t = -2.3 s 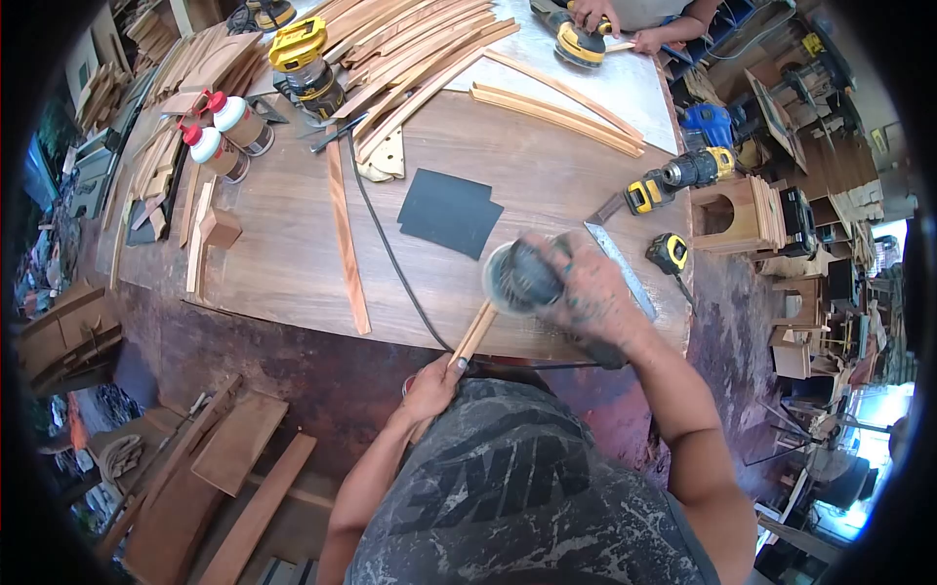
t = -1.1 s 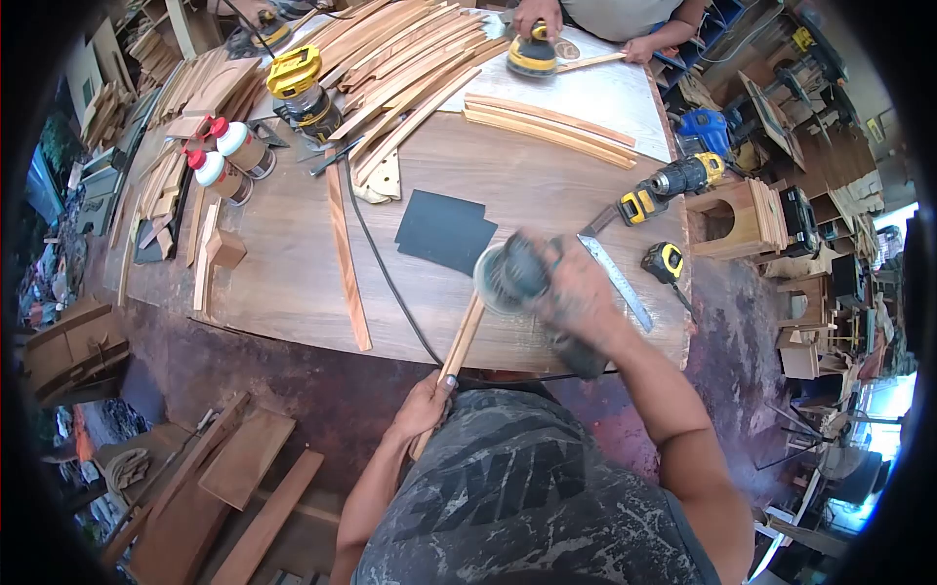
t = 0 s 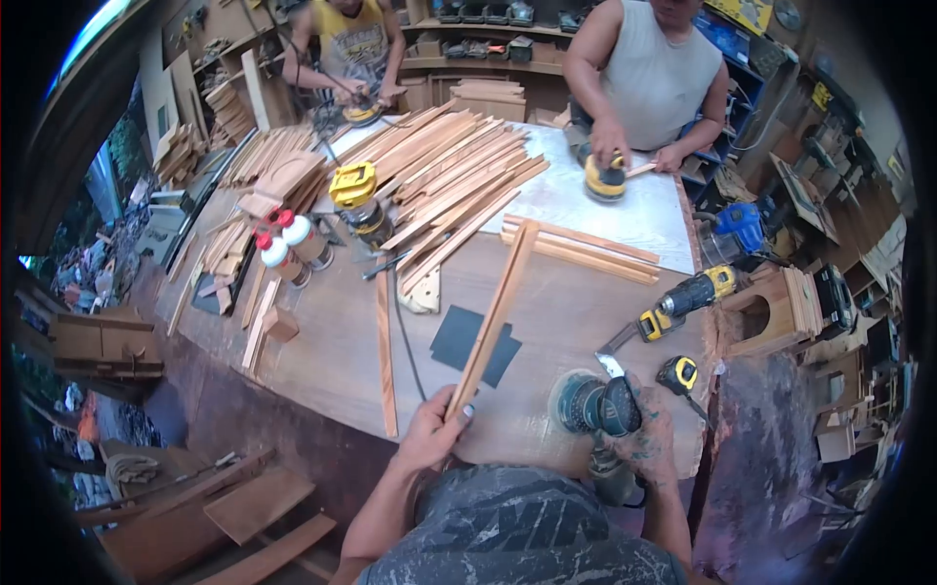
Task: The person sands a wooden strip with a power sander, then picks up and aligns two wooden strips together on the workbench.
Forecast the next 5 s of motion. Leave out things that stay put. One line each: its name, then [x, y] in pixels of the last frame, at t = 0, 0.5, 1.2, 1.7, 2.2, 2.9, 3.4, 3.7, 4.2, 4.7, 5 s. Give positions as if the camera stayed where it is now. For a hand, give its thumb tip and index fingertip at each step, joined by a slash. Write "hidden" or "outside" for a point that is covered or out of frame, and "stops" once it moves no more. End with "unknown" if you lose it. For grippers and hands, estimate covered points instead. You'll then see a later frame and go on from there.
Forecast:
dark green orbital sander: [597, 405] [606, 401] [599, 401] [611, 413] [588, 450] [530, 451] [566, 357] [570, 353] [519, 433] [584, 357] [531, 423]
thin wooden strip: [493, 322] [474, 188] hidden hidden hidden hidden hidden hidden hidden hidden hidden
thin wooden strip: [578, 259] [578, 259] [581, 268] [545, 360] [542, 402] [536, 405] [532, 422] [531, 425] [541, 408] [535, 420] [536, 415]
left hand: [468, 406]/[473, 393] [449, 232]/[440, 214] [524, 263]/[524, 255] [505, 396]/[509, 407] [499, 456]/[480, 451] [496, 474]/[497, 476] stops
right hand: [606, 434]/[628, 373] [608, 434]/[628, 376] [602, 436]/[624, 377] [613, 450]/[644, 389] [594, 483]/[621, 426] [537, 487]/[535, 430] [578, 375]/[580, 314] [580, 369]/[582, 309] [521, 465]/[508, 406] [591, 372]/[594, 312] [533, 451]/[525, 393]

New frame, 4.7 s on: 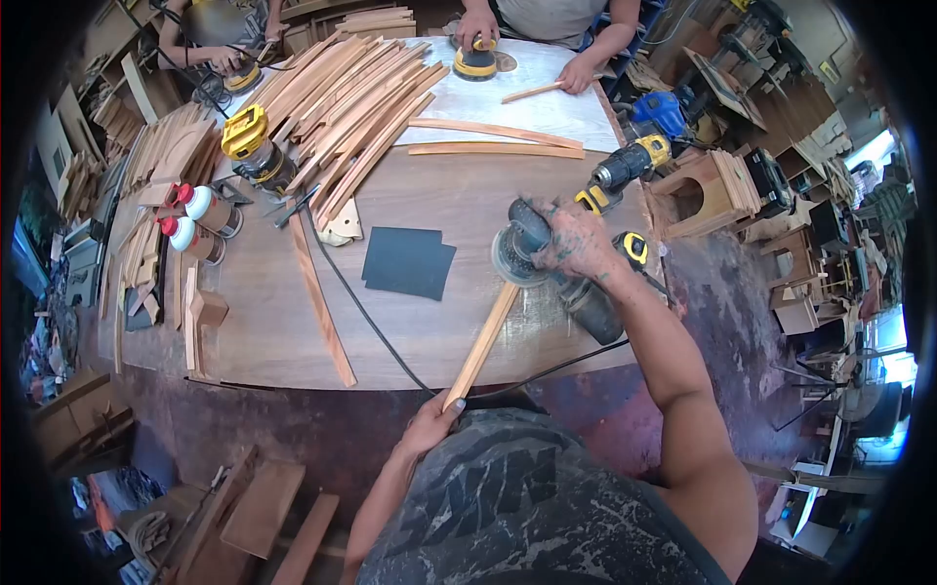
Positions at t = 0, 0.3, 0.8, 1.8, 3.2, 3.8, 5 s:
dark green orbital sander: [527, 244] [489, 326] [534, 254] [538, 294] [586, 327] [576, 338] [506, 335]
thin wooden strip: [492, 326] [491, 321] [494, 331] [414, 285] [429, 301] [487, 303] [467, 319]
left hand: [463, 402]/[466, 397] [464, 399]/[469, 394] [460, 409]/[464, 405] [413, 411]/[413, 391] [440, 307]/[422, 288] [445, 379]/[436, 364] [458, 395]/[449, 400]
right hand: [538, 259]/[526, 195] [501, 356]/[473, 294] [538, 272]/[529, 206] [553, 322]/[559, 245] [597, 360]/[615, 289] [592, 365]/[604, 296] [522, 372]/[516, 304]

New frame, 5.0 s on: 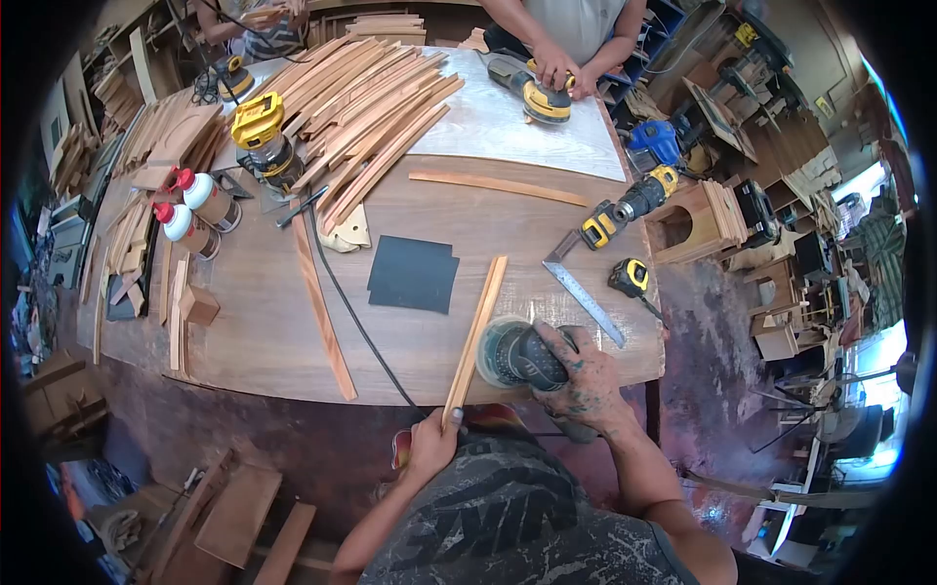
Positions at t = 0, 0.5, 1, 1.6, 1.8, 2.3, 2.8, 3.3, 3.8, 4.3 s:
dark green orbital sander: [524, 355] [500, 344] [524, 291] [486, 330] [506, 283] [452, 384] [537, 271] [536, 310] stops
thin wooden strip: [476, 336] [473, 360] [465, 361] [463, 375] [470, 363] [464, 360] [440, 374] [445, 302] [439, 245] [355, 127]
left hand: [464, 413]/[453, 418] [446, 422]/[442, 421] [436, 430]/[432, 435] [436, 437]/[433, 439] [434, 441]/[432, 442] [438, 433]/[438, 434] [408, 454]/[411, 454] [417, 424]/[416, 410] [425, 347]/[423, 333] [417, 171]/[417, 145]
right hand: [537, 392]/[537, 325] [518, 381]/[509, 310] [540, 313]/[531, 242] [502, 366]/[481, 296] [519, 307]/[509, 237] [461, 420]/[431, 364] [549, 292]/[556, 229] [549, 341]/[548, 272] [547, 350]/[539, 282] [546, 353]/[534, 283]

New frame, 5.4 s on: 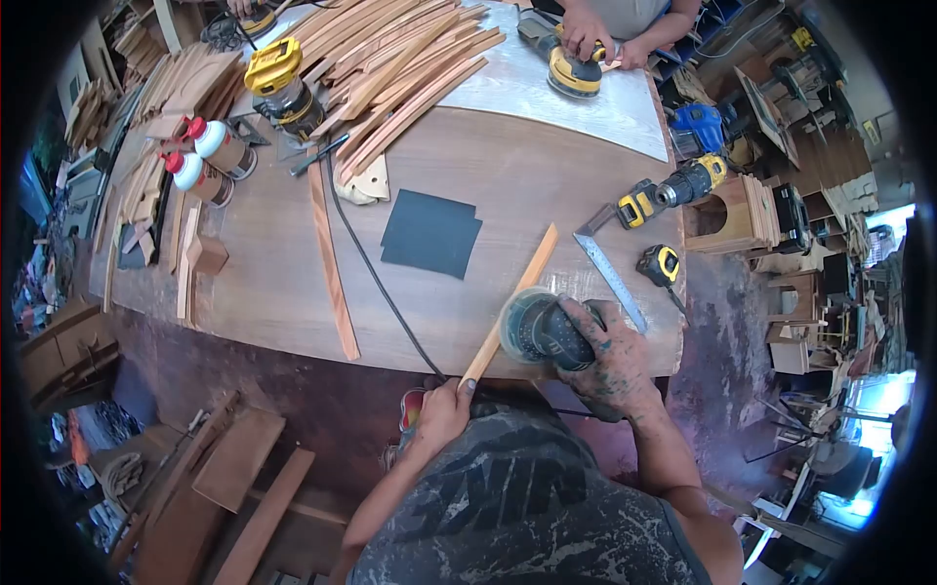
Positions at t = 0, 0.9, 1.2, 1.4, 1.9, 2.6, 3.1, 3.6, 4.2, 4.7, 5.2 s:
dark green orbital sander: [548, 331] [551, 253] [510, 328] [515, 317] [554, 269] [580, 238] [533, 319] [616, 326] [625, 345] [597, 354] [591, 378]
thin wooden strip: [508, 312] [497, 323] [505, 304] [503, 313] [498, 321] [508, 320] [501, 317] [392, 310] [485, 260] [533, 290] [497, 302]
left hand: [469, 381]/[463, 394] [458, 384]/[455, 384] [459, 383]/[455, 386] [458, 386]/[455, 389] [457, 384]/[457, 386] [452, 393]/[449, 400] [449, 390]/[446, 397] [473, 340]/[472, 340] [463, 298]/[448, 272] [499, 373]/[481, 369] [464, 388]/[452, 383]
right hand: [561, 369]/[559, 303] [572, 284]/[568, 207] [520, 367]/[504, 295] [525, 359]/[516, 279] [565, 300]/[564, 223] [586, 264]/[590, 197] [538, 354]/[521, 287] [606, 373]/[639, 302] [616, 382]/[654, 322] [594, 393]/[629, 325] [584, 412]/[630, 351]

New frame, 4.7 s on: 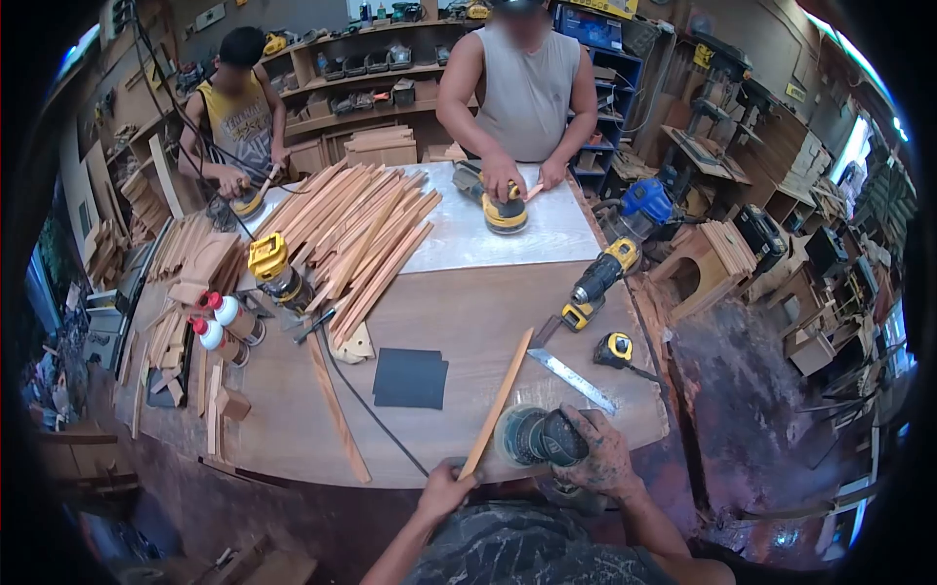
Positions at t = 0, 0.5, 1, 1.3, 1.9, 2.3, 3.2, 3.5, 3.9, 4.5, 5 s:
dark green orbital sander: [546, 437] [549, 458] [499, 452] [472, 457] [488, 388] [486, 378] [483, 366] [463, 430] [452, 424] [458, 427] [471, 387]
thin wooden strip: [498, 405] [474, 422] [459, 425] [462, 431] [452, 449] [451, 447] [452, 444] [458, 441] [465, 444] [453, 438] [437, 443]
left hand: [481, 475]/[469, 477] [459, 494]/[451, 493] [445, 494]/[456, 499] [440, 500]/[452, 507] [436, 509]/[439, 521] [437, 511]/[438, 526] [441, 509]/[441, 523] [445, 506]/[444, 520] [448, 509]/[446, 523] [442, 504]/[441, 518] [426, 511]/[428, 520]
right hand: [556, 469]/[565, 407] [554, 487]/[575, 428] [513, 480]/[512, 423] [493, 488]/[473, 434] [499, 409]/[486, 350] [503, 394]/[485, 336] [497, 381]/[480, 323] [483, 455]/[445, 407] [469, 454]/[440, 400] [478, 453]/[442, 405] [485, 408]/[471, 347]

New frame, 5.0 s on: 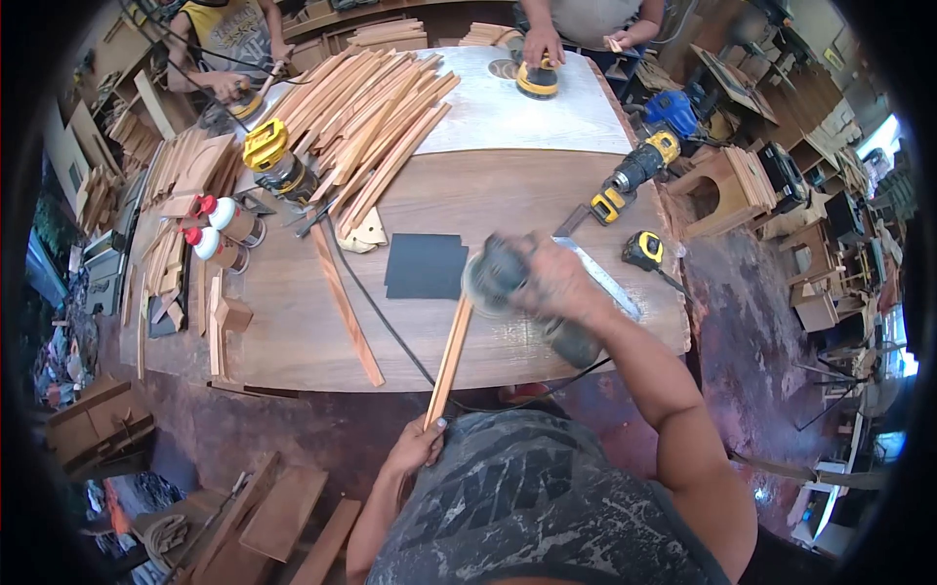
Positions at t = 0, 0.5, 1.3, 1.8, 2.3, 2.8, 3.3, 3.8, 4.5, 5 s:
dark green orbital sander: [498, 275] [539, 278] [555, 278] [535, 284] [534, 279] [526, 281] [517, 279] stops
thin wooden strip: [455, 339] [413, 274] [414, 160] [371, 97] hidden hidden hidden hidden hidden hidden
left hand: [443, 417]/[444, 428] [421, 413]/[425, 418] [420, 249]/[409, 233] [358, 150]/[339, 120] [362, 334]/[330, 325] [353, 342]/[337, 338] [355, 349]/[339, 347] [360, 351]/[340, 345] [367, 348]/[347, 341] [361, 347]/[339, 339]
right hand: [513, 299]/[499, 228] [553, 301]/[545, 235] [577, 313]/[575, 260] [559, 322]/[563, 264] [561, 314]/[565, 272] [553, 310]/[558, 272] [552, 310]/[552, 273] [541, 311]/[547, 275] [536, 309]/[541, 267] [539, 302]/[538, 254]

